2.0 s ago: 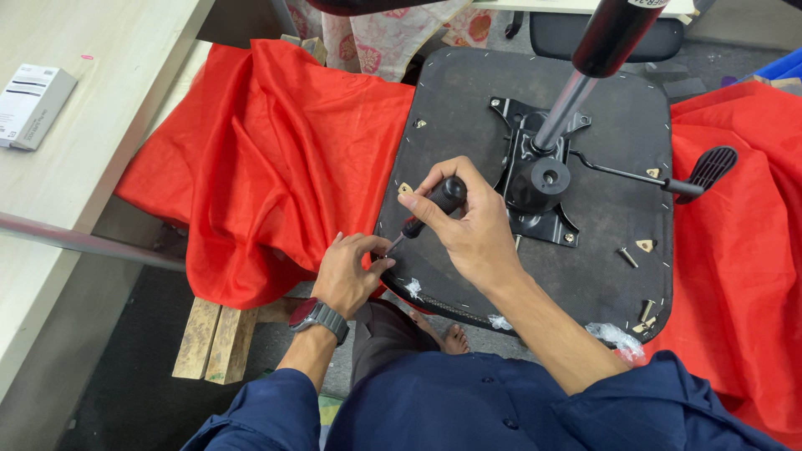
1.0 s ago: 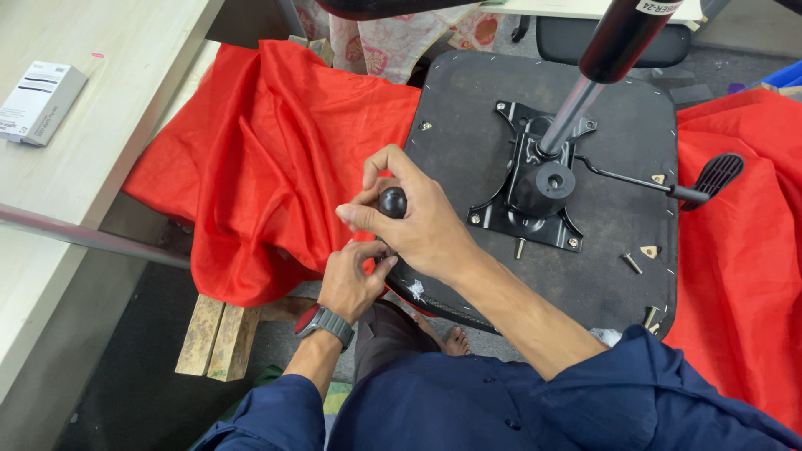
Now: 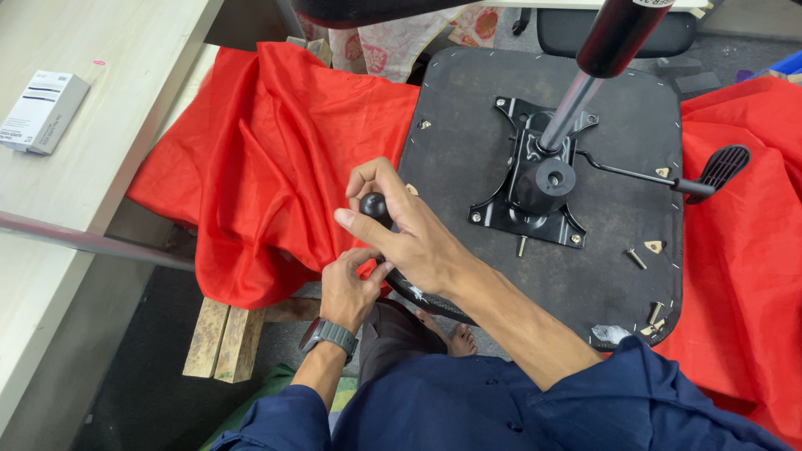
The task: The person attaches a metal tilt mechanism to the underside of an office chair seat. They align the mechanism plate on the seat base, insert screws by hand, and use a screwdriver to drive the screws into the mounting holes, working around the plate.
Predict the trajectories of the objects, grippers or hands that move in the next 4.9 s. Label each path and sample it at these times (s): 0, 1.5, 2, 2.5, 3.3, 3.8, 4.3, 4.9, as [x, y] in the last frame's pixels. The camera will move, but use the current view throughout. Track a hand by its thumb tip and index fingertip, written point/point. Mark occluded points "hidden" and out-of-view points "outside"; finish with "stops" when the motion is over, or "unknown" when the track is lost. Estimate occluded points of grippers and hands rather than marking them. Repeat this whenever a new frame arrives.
black-handled screwdriver: [375, 212] [389, 214] [384, 220] [386, 211] [366, 207] [361, 212] [357, 209] [364, 210]
left hand: [389, 263]/[380, 250] [392, 259]/[391, 247] [389, 260]/[385, 254] [401, 227]/[338, 170] [390, 197]/[374, 182] [383, 199]/[372, 191] [381, 195]/[371, 179] [385, 195]/[375, 170]
right hand: [339, 215]/[353, 202] [346, 224]/[372, 193] [346, 222]/[373, 209] [338, 225]/[376, 206] [471, 240]/[477, 235] [474, 248]/[476, 244] stops

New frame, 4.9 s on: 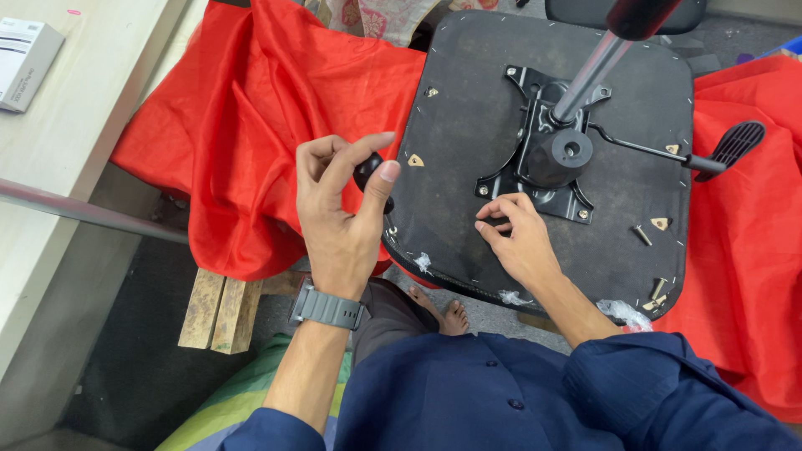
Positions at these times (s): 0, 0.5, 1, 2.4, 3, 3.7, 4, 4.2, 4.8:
black-handled screwdriver: [372, 179] [371, 179] [368, 178] [370, 180] [392, 196] [400, 208] [398, 214] [395, 209] [363, 193]
left hand: [396, 162]/[385, 136] [378, 160]/[371, 122] [358, 164]/[353, 130] [373, 131]/[384, 154] [335, 146]/[396, 173] [436, 204]/[407, 218] [440, 213]/[411, 229] [440, 183]/[422, 209] [382, 137]/[379, 185]

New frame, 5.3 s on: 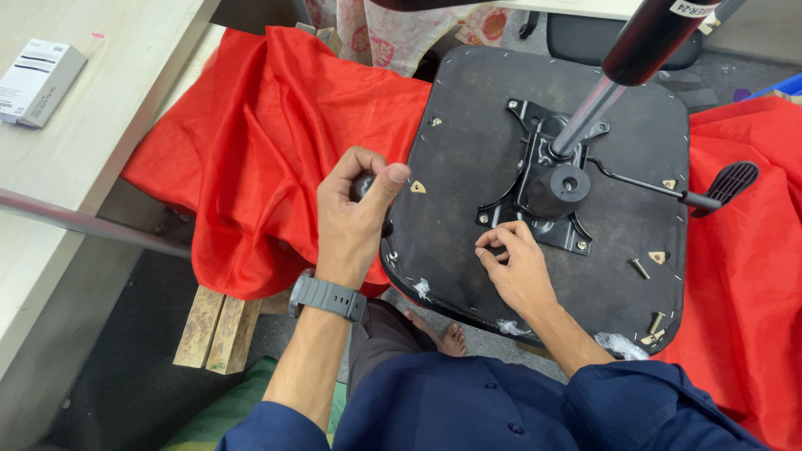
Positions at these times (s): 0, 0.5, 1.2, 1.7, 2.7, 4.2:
black-handled screwdriver: [372, 203] [356, 216] [378, 218] [373, 215] [362, 208] [377, 214]
left hand: [404, 165]/[387, 185] [364, 177]/[350, 190] [365, 177]/[388, 184] [365, 164]/[372, 179] [333, 156]/[366, 178] [356, 165]/[392, 187]

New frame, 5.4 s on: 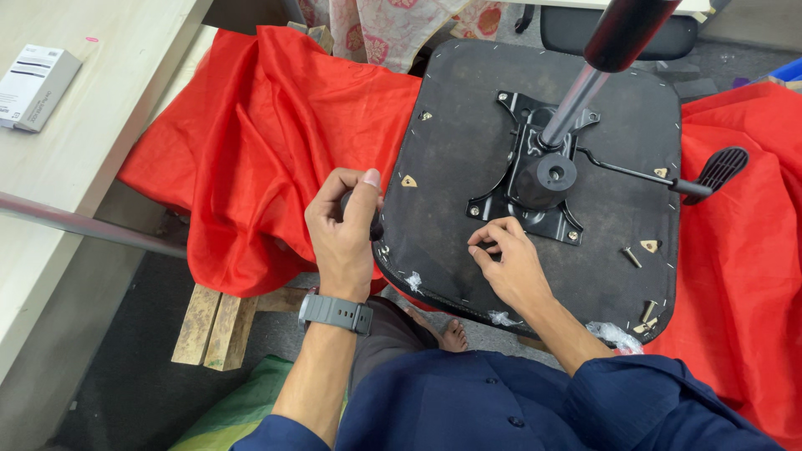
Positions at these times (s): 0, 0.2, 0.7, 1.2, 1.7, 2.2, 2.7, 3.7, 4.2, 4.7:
black-handled screwdriver: [368, 217] [373, 216] [367, 210] [382, 206] [382, 199] [362, 213] [361, 219] [365, 213] [368, 205] [366, 214]
left hand: [370, 174]/[377, 194] [385, 174]/[387, 192] [354, 163]/[365, 173] [374, 158]/[388, 184] [371, 151]/[396, 183] [372, 171]/[371, 197] [367, 175]/[353, 193] [367, 173]/[358, 184] [393, 177]/[368, 176] [367, 171]/[364, 165]

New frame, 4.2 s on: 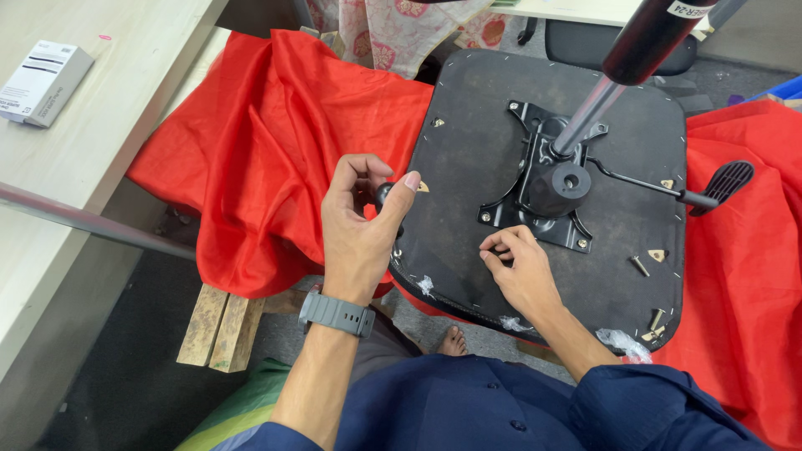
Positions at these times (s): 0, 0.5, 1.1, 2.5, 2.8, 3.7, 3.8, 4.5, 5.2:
black-handled screwdriver: [388, 205] [386, 214] [369, 222] [377, 212] [365, 217] [391, 202] [406, 208] [389, 204] [374, 209]
left hand: [416, 179]/[390, 177] [390, 171]/[386, 165] [350, 170]/[366, 212] [351, 166]/[383, 192] [402, 190]/[388, 226] [435, 202]/[415, 207] [445, 220]/[421, 206] [390, 176]/[393, 177] [359, 163]/[382, 205]

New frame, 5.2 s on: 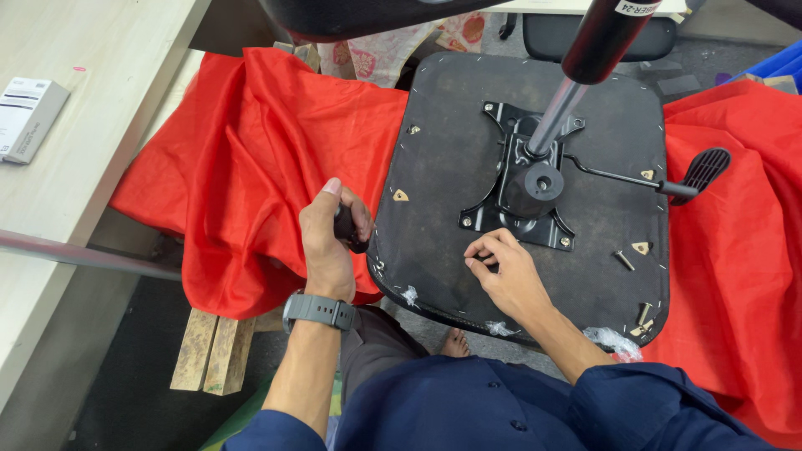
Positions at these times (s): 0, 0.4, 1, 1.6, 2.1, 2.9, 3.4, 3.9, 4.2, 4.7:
left hand: [329, 183]/[357, 222] [328, 187]/[351, 209] [305, 186]/[340, 224] [340, 189]/[348, 219] [362, 185]/[365, 209] [339, 172]/[359, 204] [329, 175]/[340, 197] [333, 178]/[346, 220] [335, 179]/[342, 207] [346, 193]/[338, 211]

